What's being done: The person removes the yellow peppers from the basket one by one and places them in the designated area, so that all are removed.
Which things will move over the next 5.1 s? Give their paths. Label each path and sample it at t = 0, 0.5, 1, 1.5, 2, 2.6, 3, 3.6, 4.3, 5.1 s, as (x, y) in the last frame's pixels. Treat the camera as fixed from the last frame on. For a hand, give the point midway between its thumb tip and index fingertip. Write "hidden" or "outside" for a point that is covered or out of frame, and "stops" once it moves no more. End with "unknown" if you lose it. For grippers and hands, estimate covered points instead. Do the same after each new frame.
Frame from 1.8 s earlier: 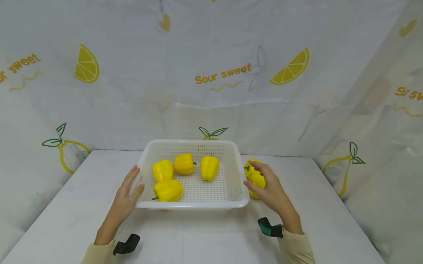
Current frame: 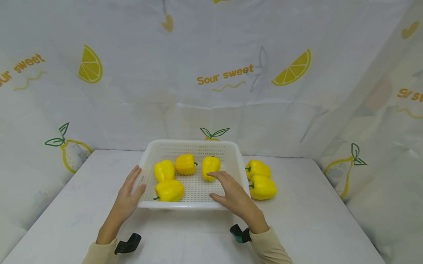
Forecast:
yellow bell pepper: (170, 191) (170, 191) (170, 191) (170, 191) (170, 191) (170, 191) (170, 191) (172, 191) (178, 190) (181, 189)
right hand: (213, 186) (207, 187) (198, 188) (192, 190) (185, 191) (176, 192) (174, 194) (175, 196) (176, 191) (180, 190)

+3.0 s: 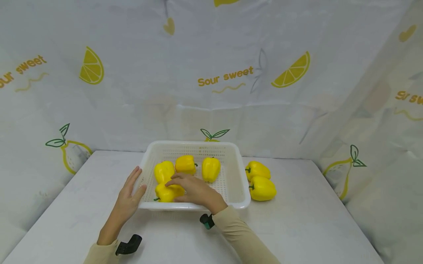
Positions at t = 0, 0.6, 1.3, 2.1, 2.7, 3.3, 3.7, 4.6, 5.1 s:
yellow bell pepper: (170, 192) (172, 192) (178, 191) (181, 190) (180, 188) (178, 183) (177, 181) (196, 182) (212, 184)
right hand: (174, 195) (176, 196) (177, 192) (180, 191) (181, 189) (178, 182) (178, 181) (196, 182) (213, 184)

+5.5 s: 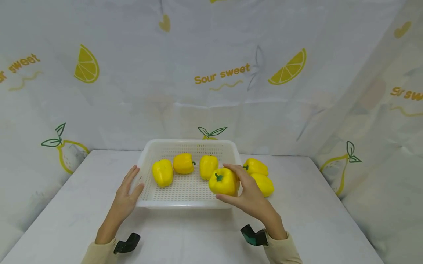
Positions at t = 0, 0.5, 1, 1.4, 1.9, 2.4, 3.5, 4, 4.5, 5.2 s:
yellow bell pepper: (223, 182) (235, 183) (239, 183) (244, 183) (250, 184) (256, 187) (263, 193) (263, 199) (265, 205) (264, 206)
right hand: (225, 182) (237, 182) (242, 182) (247, 181) (253, 182) (258, 184) (265, 193) (264, 200) (265, 207) (265, 209)

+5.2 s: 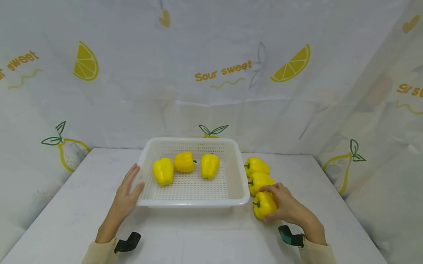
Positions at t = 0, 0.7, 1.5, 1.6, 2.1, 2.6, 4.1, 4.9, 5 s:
right hand: (267, 208) (268, 207) (268, 204) (268, 202) (267, 191) (262, 183) (234, 161) (221, 156) (220, 155)

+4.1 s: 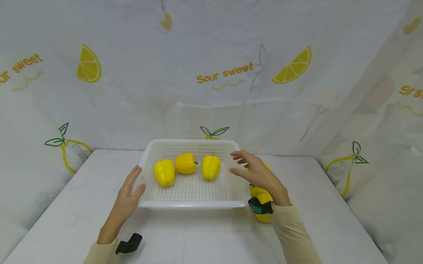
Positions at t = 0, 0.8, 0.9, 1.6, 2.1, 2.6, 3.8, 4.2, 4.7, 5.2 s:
right hand: (235, 163) (222, 157) (221, 156) (216, 158) (216, 165) (215, 166) (214, 172) (215, 170) (214, 171) (211, 170)

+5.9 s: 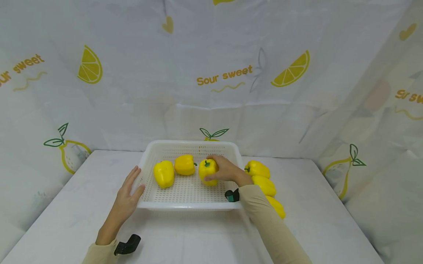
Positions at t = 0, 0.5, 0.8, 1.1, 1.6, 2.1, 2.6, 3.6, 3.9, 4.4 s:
yellow bell pepper: (209, 172) (209, 171) (209, 172) (209, 172) (209, 170) (209, 169) (210, 163) (223, 154) (228, 152) (238, 150)
right hand: (210, 169) (210, 169) (209, 169) (208, 169) (210, 169) (210, 167) (211, 162) (225, 152) (230, 150) (241, 148)

